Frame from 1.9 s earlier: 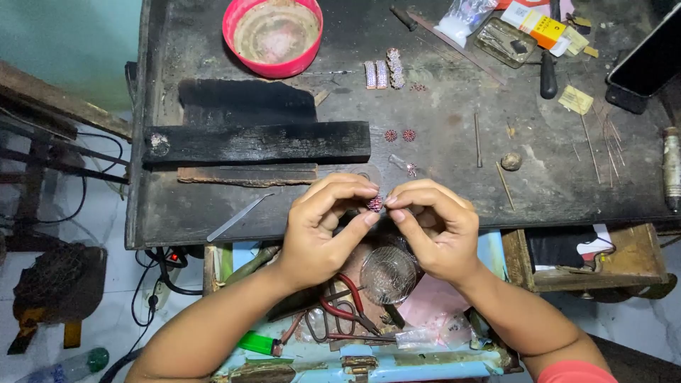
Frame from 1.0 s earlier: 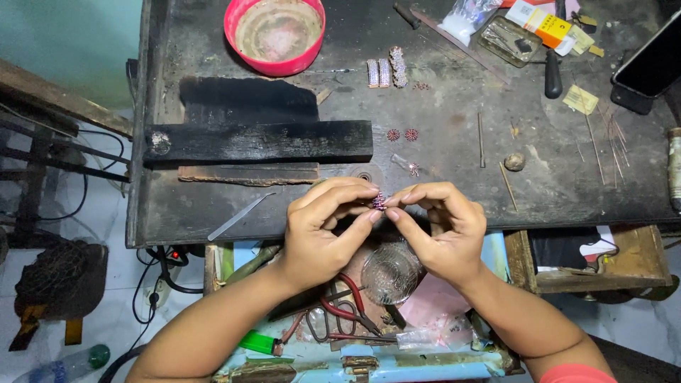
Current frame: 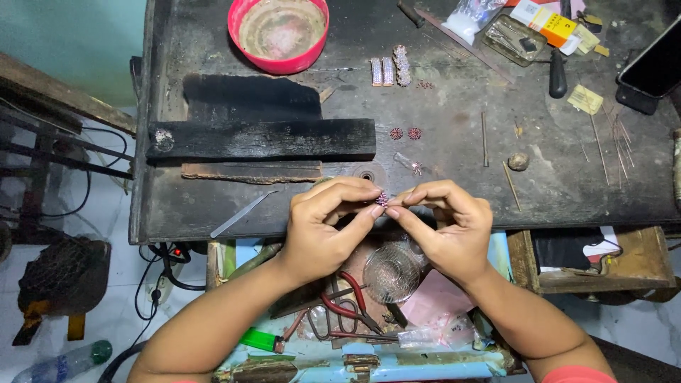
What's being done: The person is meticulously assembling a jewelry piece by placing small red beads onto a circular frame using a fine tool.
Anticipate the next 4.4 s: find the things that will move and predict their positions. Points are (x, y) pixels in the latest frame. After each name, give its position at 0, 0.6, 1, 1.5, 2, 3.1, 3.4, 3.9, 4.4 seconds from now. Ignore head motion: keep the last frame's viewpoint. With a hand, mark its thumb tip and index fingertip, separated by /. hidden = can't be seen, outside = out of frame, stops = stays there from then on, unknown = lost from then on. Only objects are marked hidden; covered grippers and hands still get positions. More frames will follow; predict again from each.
red beaded circular jewelry piece: (383, 198) (382, 198) (384, 197) (384, 197) (382, 195) (379, 193) (357, 171) (358, 173) (362, 179)
left hand: (377, 204)/(376, 193) (376, 205)/(376, 191) (376, 204)/(378, 190) (377, 204)/(379, 189) (376, 205)/(378, 190) (375, 200)/(373, 190) (354, 179)/(352, 168) (357, 181)/(353, 172) (359, 187)/(356, 177)
right hand: (389, 207)/(407, 203) (392, 207)/(408, 201) (395, 204)/(408, 196) (395, 203)/(408, 193) (394, 203)/(407, 193) (390, 202)/(402, 192) (417, 173)/(429, 166) (398, 209)/(394, 203) (387, 205)/(393, 206)

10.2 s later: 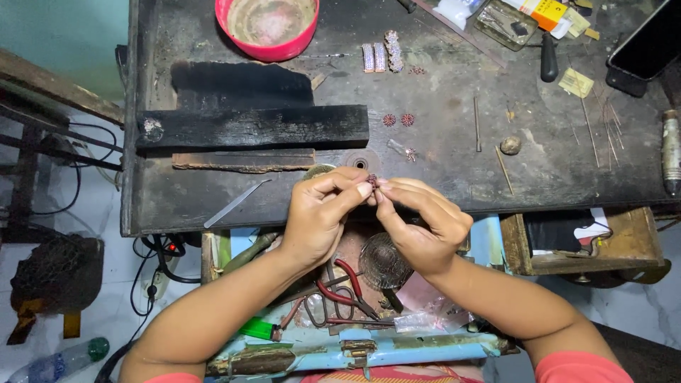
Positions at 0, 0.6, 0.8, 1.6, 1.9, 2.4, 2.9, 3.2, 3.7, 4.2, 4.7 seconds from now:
red beaded circular jewelry piece: (372, 182) (371, 181) (372, 182) (362, 169) (365, 173) (373, 186) (375, 189) (376, 191) (377, 195) stops
left hand: (371, 186)/(368, 193) (369, 186)/(366, 193) (370, 186)/(366, 192) (359, 174)/(357, 178) (366, 179)/(361, 184) (372, 192)/(369, 197) (373, 194)/(371, 200) (373, 195)/(372, 199) (374, 200)/(370, 207) stops
right hand: (376, 189)/(383, 194) (376, 189)/(383, 194) (376, 189)/(383, 194) (394, 185)/(389, 173) (393, 174)/(387, 173) (397, 190)/(393, 192) (394, 191)/(390, 197) (388, 192)/(387, 196) (388, 196)/(407, 188) (390, 198)/(401, 185) (391, 199)/(401, 190)

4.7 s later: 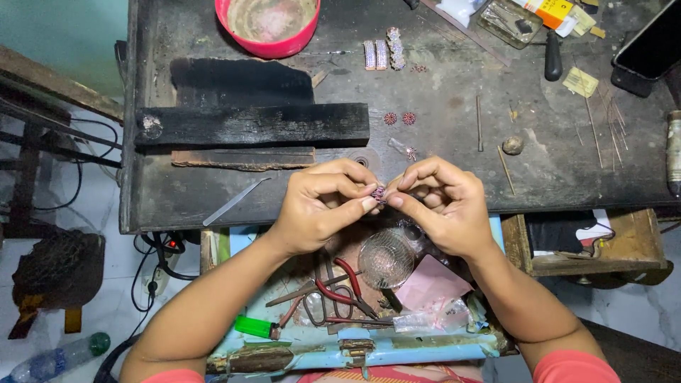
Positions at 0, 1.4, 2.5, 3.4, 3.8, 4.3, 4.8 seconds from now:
red beaded circular jewelry piece: (379, 195) (388, 198) (392, 216) stops
left hand: (375, 199)/(367, 207) (378, 201)/(379, 195) (365, 237)/(382, 223) (370, 226)/(380, 222) stops
right hand: (391, 197)/(401, 188) (387, 198)/(402, 192) (386, 218)/(397, 210) (388, 215)/(397, 208) (389, 216)/(397, 206) stops

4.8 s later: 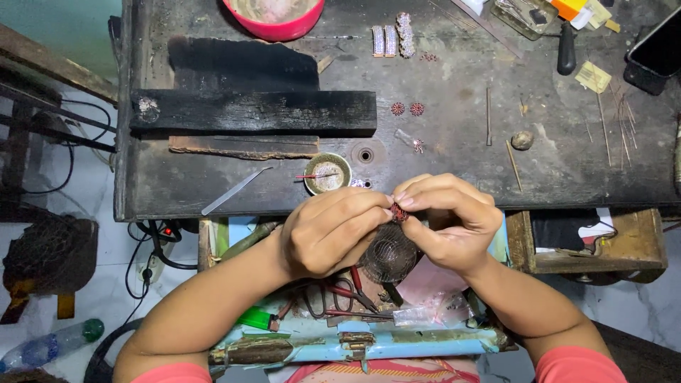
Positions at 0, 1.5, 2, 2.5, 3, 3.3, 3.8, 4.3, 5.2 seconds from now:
red beaded circular jewelry piece: (399, 213) (421, 183) (424, 185) (424, 191) (423, 191) (423, 191) (424, 183) stops
left hand: (379, 228)/(387, 217) (398, 202)/(407, 194) (401, 200)/(411, 200) (396, 221)/(408, 209) (398, 211)/(410, 203) (396, 213)/(409, 204) (410, 195)/(416, 194) (413, 189)/(418, 183) (405, 206)/(416, 198)
right hand: (396, 218)/(403, 206) (415, 189)/(435, 175) (410, 184)/(432, 174) (412, 199)/(429, 187) (412, 194)/(428, 186) (412, 194)/(428, 186) (409, 179)/(429, 174) (415, 174)/(443, 168) (409, 179)/(435, 176)

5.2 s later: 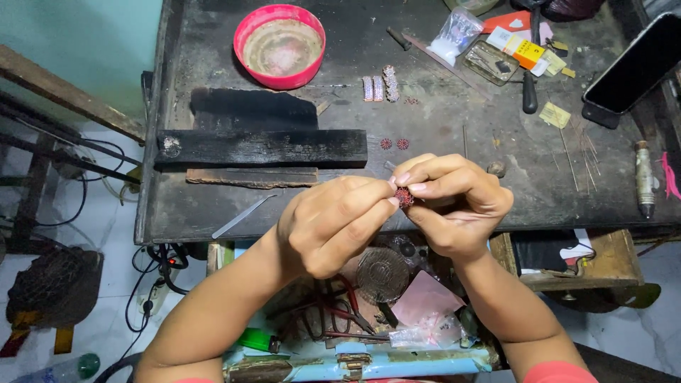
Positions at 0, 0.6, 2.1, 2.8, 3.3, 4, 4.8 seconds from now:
red beaded circular jewelry piece: (403, 197) (403, 192) (403, 199) (402, 198) (402, 196) (407, 195) (412, 182)
left hand: (381, 214)/(393, 211) (382, 196)/(387, 197) (381, 210)/(390, 209) (384, 205)/(391, 208) (384, 202)/(391, 205) (389, 209)/(395, 200) (368, 196)/(370, 192)
right hand: (392, 199)/(413, 196) (393, 193)/(417, 188) (394, 201)/(411, 200) (393, 197)/(409, 200) (392, 193)/(408, 197) (397, 198)/(420, 193) (403, 179)/(425, 177)

